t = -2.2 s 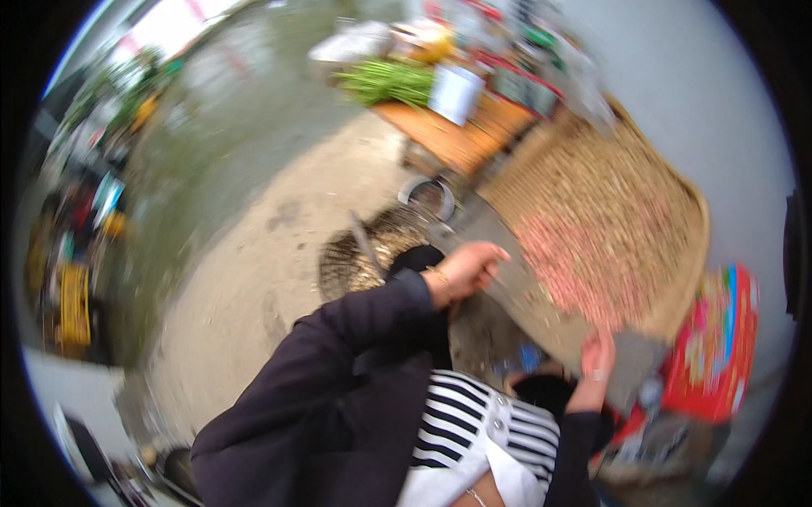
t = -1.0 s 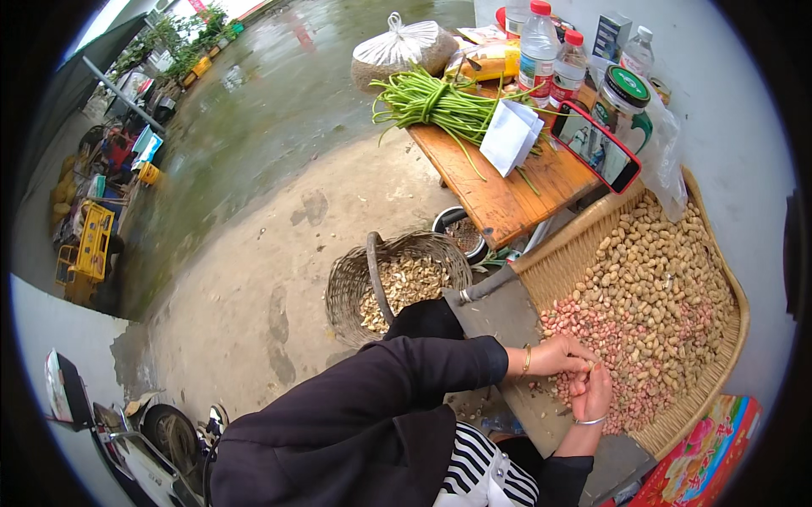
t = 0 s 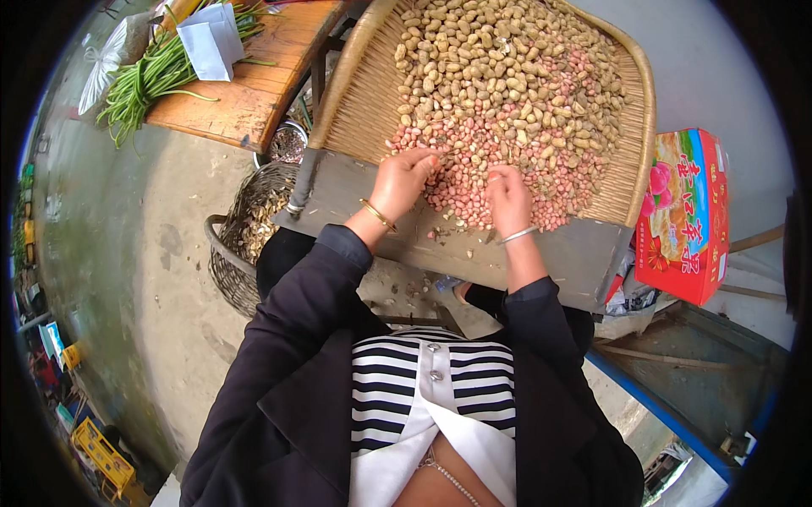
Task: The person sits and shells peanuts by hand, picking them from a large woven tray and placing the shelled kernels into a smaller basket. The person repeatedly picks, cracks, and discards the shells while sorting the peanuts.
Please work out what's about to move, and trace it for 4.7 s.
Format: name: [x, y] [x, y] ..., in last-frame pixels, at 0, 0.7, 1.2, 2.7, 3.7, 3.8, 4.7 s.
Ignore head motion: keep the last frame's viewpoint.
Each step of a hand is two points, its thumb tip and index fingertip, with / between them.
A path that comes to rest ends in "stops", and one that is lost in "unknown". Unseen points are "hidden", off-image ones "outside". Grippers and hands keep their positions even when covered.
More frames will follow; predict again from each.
peanut pod: hidden [471, 167] [458, 188] hidden hidden hidden hidden
peanut pod: hidden hidden hidden hidden [459, 191] [456, 193] [464, 174]
left hand: [434, 156]/[438, 152] [444, 169]/[455, 165] [462, 188]/[467, 191] [445, 178]/[446, 199] [454, 178]/[457, 199] [452, 178]/[457, 196] [453, 179]/[460, 192]
right hand: [493, 177]/[489, 173] [476, 171]/[472, 170] [459, 186]/[451, 176] [517, 164]/[523, 159] [457, 196]/[457, 189] [459, 192]/[457, 188] [481, 157]/[467, 164]

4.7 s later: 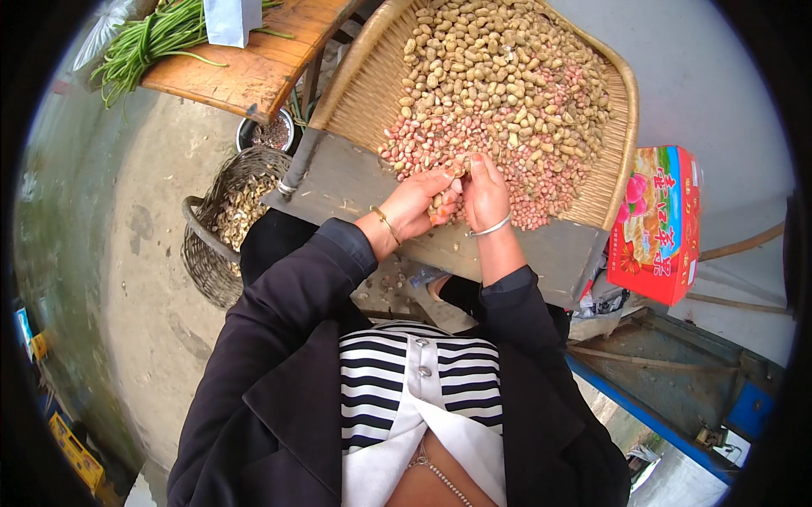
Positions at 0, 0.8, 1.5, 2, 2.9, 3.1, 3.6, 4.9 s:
handful of empty peanut shells: [439, 203] [434, 204] hidden hidden [433, 167] [439, 169] [428, 179] [421, 170]
peanut pod: hidden hidden [490, 168] [467, 185] [453, 184] [457, 184] hidden hidden
left hand: [449, 172]/[455, 185] [438, 165]/[462, 186] [453, 169]/[464, 168] [469, 190]/[467, 201] [445, 166]/[441, 174] [448, 172]/[446, 178] [429, 151]/[436, 159] [424, 137]/[435, 150]
right hand: [478, 155]/[463, 159] [482, 172]/[472, 170] [498, 172]/[482, 169] [475, 182]/[460, 180] [462, 180]/[450, 163] [469, 179]/[458, 166] [485, 167]/[477, 158] [489, 140]/[489, 126]

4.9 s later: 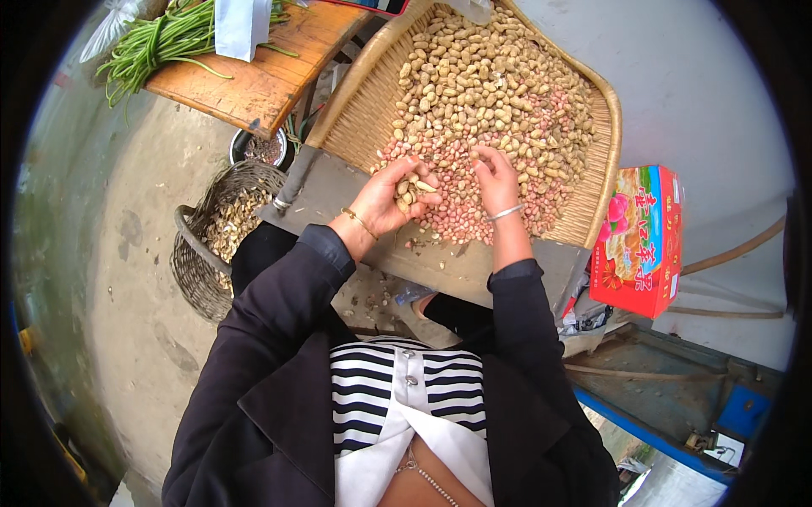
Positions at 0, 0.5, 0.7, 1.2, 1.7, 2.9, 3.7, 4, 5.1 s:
handful of empty peanut shells: [410, 191] [419, 212] [419, 216] [425, 213] hidden [411, 194] [431, 212] [430, 203] [429, 168]
peanut pod: hidden hidden hidden hidden hidden [427, 170] [452, 192] hidden hidden
left hand: [414, 160]/[424, 172] [433, 183]/[436, 193] [436, 186]/[438, 201] [432, 183]/[437, 200] [419, 161]/[410, 166] [421, 160]/[426, 176] [443, 187]/[448, 199] [428, 167]/[425, 170] [445, 185]/[448, 178]
right hand: [475, 163]/[475, 149] [441, 195]/[442, 178] [441, 197]/[442, 183] [441, 194]/[438, 189] [472, 171]/[467, 166] [424, 174]/[427, 169] [462, 177]/[449, 180] [476, 179]/[470, 181] [456, 197]/[456, 189]

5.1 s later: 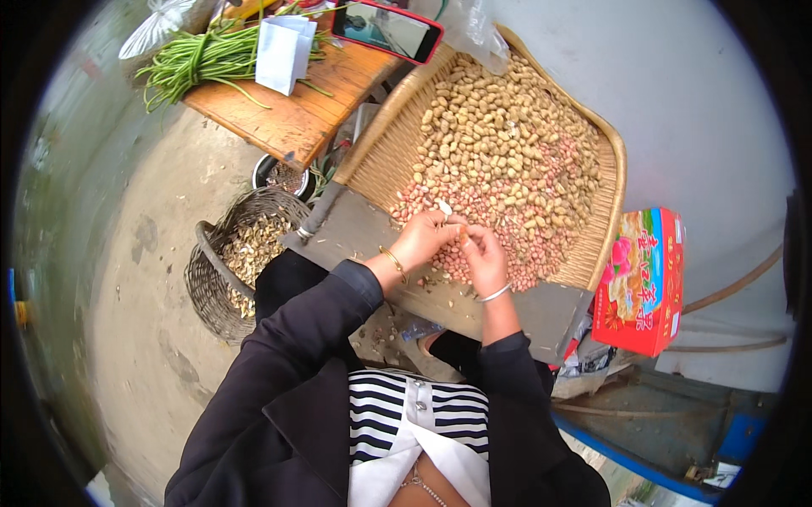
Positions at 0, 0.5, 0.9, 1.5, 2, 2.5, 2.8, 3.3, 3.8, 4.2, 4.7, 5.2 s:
handful of empty peanut shells: [444, 209] [437, 214] [443, 214] [446, 214] [438, 226] [443, 215] [439, 217] hidden hidden hidden hidden hidden
left hand: [458, 225]/[461, 219] [453, 233]/[450, 231] [452, 231]/[449, 232] [455, 228]/[444, 230] [452, 230]/[440, 235] [448, 222]/[449, 227] [441, 231]/[440, 235] [235, 218]/[232, 219] [344, 196]/[356, 197] [432, 210]/[437, 215] [450, 230]/[457, 238] [459, 238]/[465, 240]
right hand: [467, 237]/[468, 230] [455, 242]/[452, 235] [452, 238]/[449, 237] [462, 229]/[453, 226] [464, 229]/[460, 232] [468, 230]/[457, 227] [452, 238]/[445, 237] [497, 282]/[488, 279] [539, 249]/[537, 246] [517, 206]/[524, 195] [455, 242]/[455, 235] [465, 244]/[465, 235]

